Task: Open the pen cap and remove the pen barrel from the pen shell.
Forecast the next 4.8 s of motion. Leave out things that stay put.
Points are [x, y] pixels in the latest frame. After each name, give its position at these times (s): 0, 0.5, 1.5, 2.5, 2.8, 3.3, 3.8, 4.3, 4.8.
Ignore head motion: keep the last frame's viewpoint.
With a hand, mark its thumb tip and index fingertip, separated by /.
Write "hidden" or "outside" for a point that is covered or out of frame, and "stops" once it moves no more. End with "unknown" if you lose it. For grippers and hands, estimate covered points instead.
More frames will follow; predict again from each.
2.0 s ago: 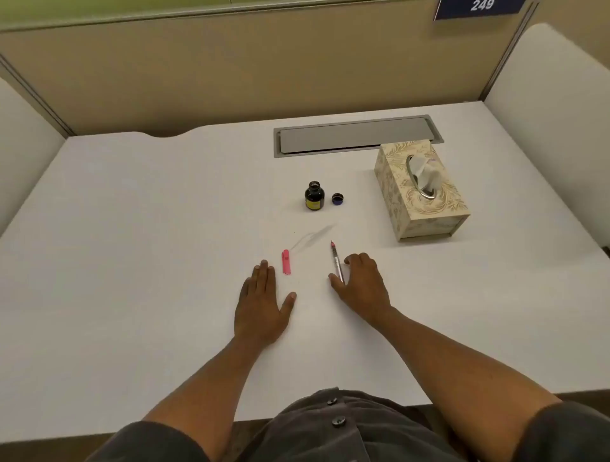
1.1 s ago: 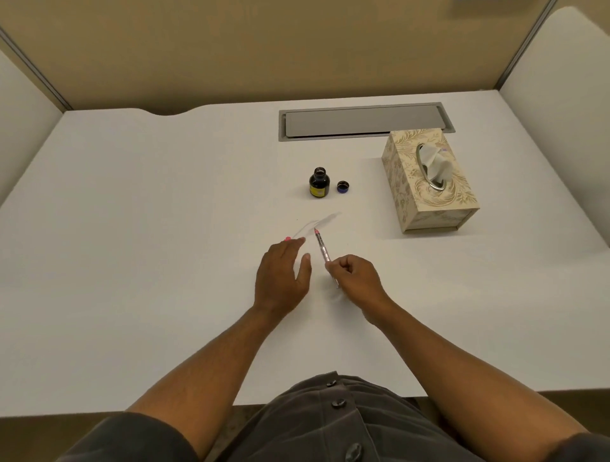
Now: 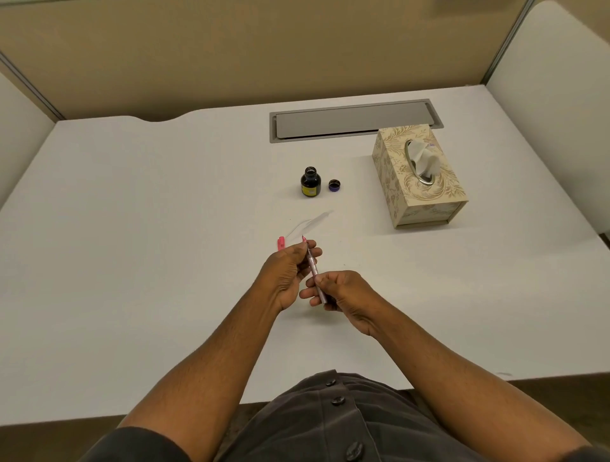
fountain pen nib section with red ink converter: [312, 263] [315, 265] [314, 262] [313, 261] [313, 261] [311, 262] [300, 255] [295, 258] [302, 267]
metallic pink pen barrel: [319, 288] [323, 288] [322, 284] [320, 284] [319, 285] [319, 290] [317, 304] [333, 288] [357, 264]
left hand: [305, 248]/[314, 247] [307, 248]/[316, 247] [305, 245]/[314, 243] [304, 243]/[314, 242] [305, 244]/[314, 242] [303, 244]/[312, 244] [292, 237]/[300, 236] [287, 239]/[295, 239] [298, 247]/[306, 248]
right hand: [316, 276]/[306, 286] [323, 266]/[311, 282] [324, 271]/[308, 283] [324, 269]/[307, 280] [317, 273]/[308, 278] [317, 276]/[305, 282] [313, 294]/[307, 299] [329, 280]/[330, 287] [354, 264]/[358, 269]

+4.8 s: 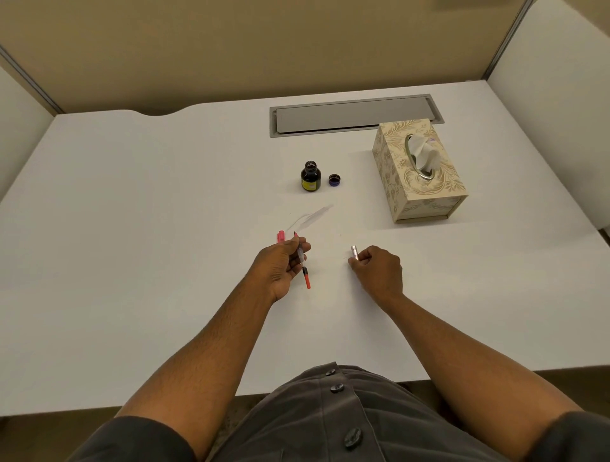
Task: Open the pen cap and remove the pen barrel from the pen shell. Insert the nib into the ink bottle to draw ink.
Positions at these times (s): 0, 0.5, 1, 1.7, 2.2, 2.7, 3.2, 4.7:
metallic pink pen barrel: [356, 258] [356, 255] [348, 249] [349, 250] stops
right hand: [354, 258]/[357, 263] [352, 255]/[360, 257] [344, 247]/[353, 249] [340, 247]/[357, 247] [318, 262]/[311, 284] [308, 281]/[312, 289] [308, 282]/[310, 290] [314, 284]/[304, 293]

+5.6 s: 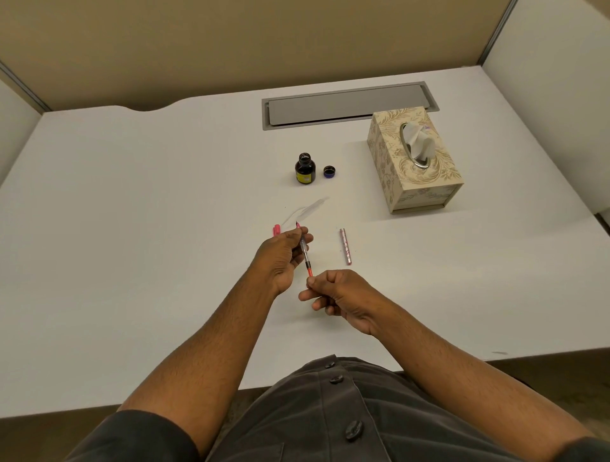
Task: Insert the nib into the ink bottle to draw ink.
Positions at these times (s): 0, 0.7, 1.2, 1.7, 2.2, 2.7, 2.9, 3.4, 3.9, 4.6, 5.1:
fountain pen nib section with red ink converter: [305, 252] [308, 253] [309, 254] [311, 254] [307, 253] [308, 253] [308, 253] [309, 243] [311, 232] [322, 198] [319, 126]
left hand: [298, 233]/[306, 232] [301, 232]/[310, 230] [302, 233]/[311, 232] [304, 234]/[313, 232] [300, 233]/[309, 231] [302, 232]/[311, 231] [302, 233]/[311, 232] [301, 226]/[311, 224] [301, 213]/[305, 215] [315, 218]/[316, 213] [316, 139]/[316, 141]
right hand: [308, 279]/[305, 287] [311, 279]/[308, 286] [315, 280]/[301, 289] [304, 282]/[311, 287] [318, 279]/[302, 290] [312, 281]/[306, 288] [309, 280]/[307, 288] [311, 271]/[309, 268] [323, 252]/[319, 253] [333, 173]/[332, 174] [326, 98]/[326, 101]

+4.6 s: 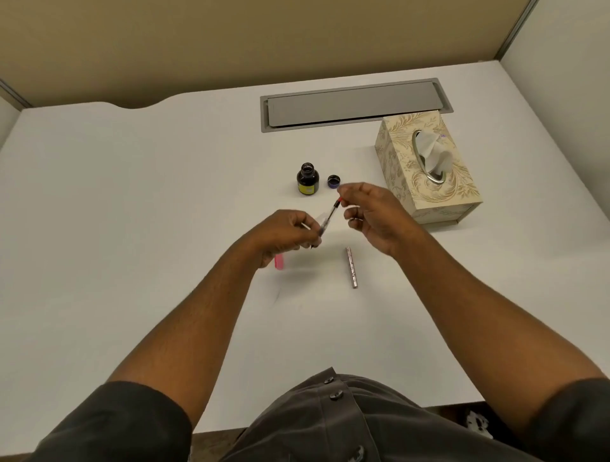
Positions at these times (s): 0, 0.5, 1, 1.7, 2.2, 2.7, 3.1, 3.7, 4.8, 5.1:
fountain pen nib section with red ink converter: [327, 220] [324, 138] [313, 142] [311, 141] [310, 144] [308, 152] [309, 155] stops
left hand: [319, 243]/[320, 236] [321, 152]/[321, 153] [312, 153]/[312, 149] [313, 151]/[314, 146] [313, 155]/[309, 151] [311, 160]/[309, 156] stops
right hand: [339, 193]/[338, 193] [332, 106]/[332, 109] [315, 109]/[317, 111] [312, 109]/[315, 110] [309, 113]/[312, 115] [307, 125]/[310, 125] [307, 127]/[310, 129] [307, 128]/[310, 129] [310, 125]/[306, 128] [306, 126]/[312, 128]

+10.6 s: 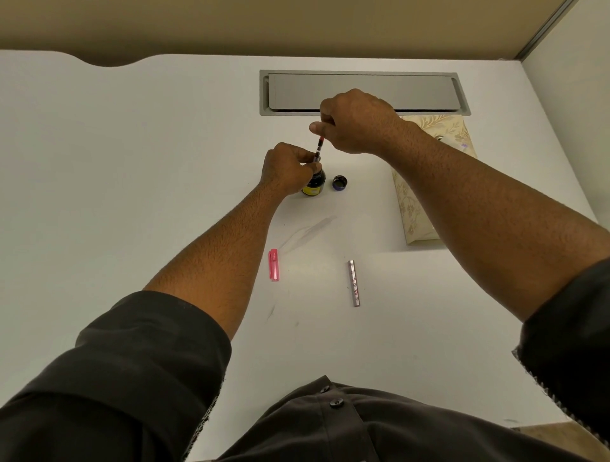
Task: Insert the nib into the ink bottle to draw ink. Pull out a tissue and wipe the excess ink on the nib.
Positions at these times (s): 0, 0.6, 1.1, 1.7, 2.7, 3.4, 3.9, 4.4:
fountain pen nib section with red ink converter: [316, 158] [316, 158] [317, 158] [316, 157] [343, 175] [337, 268] [321, 289] [319, 285]
left hand: [317, 162]/[314, 156] [318, 161]/[313, 156] [318, 161]/[314, 156] [317, 160]/[314, 153] [332, 169]/[343, 154] [329, 257]/[337, 253] [318, 274]/[323, 268] [317, 270]/[321, 264]
right hand: [315, 120]/[330, 119] [311, 119]/[328, 120] [315, 117]/[325, 117] [317, 123]/[329, 121] [367, 184]/[376, 203] [338, 295]/[339, 307] [326, 309]/[329, 330] [352, 276]/[363, 282]

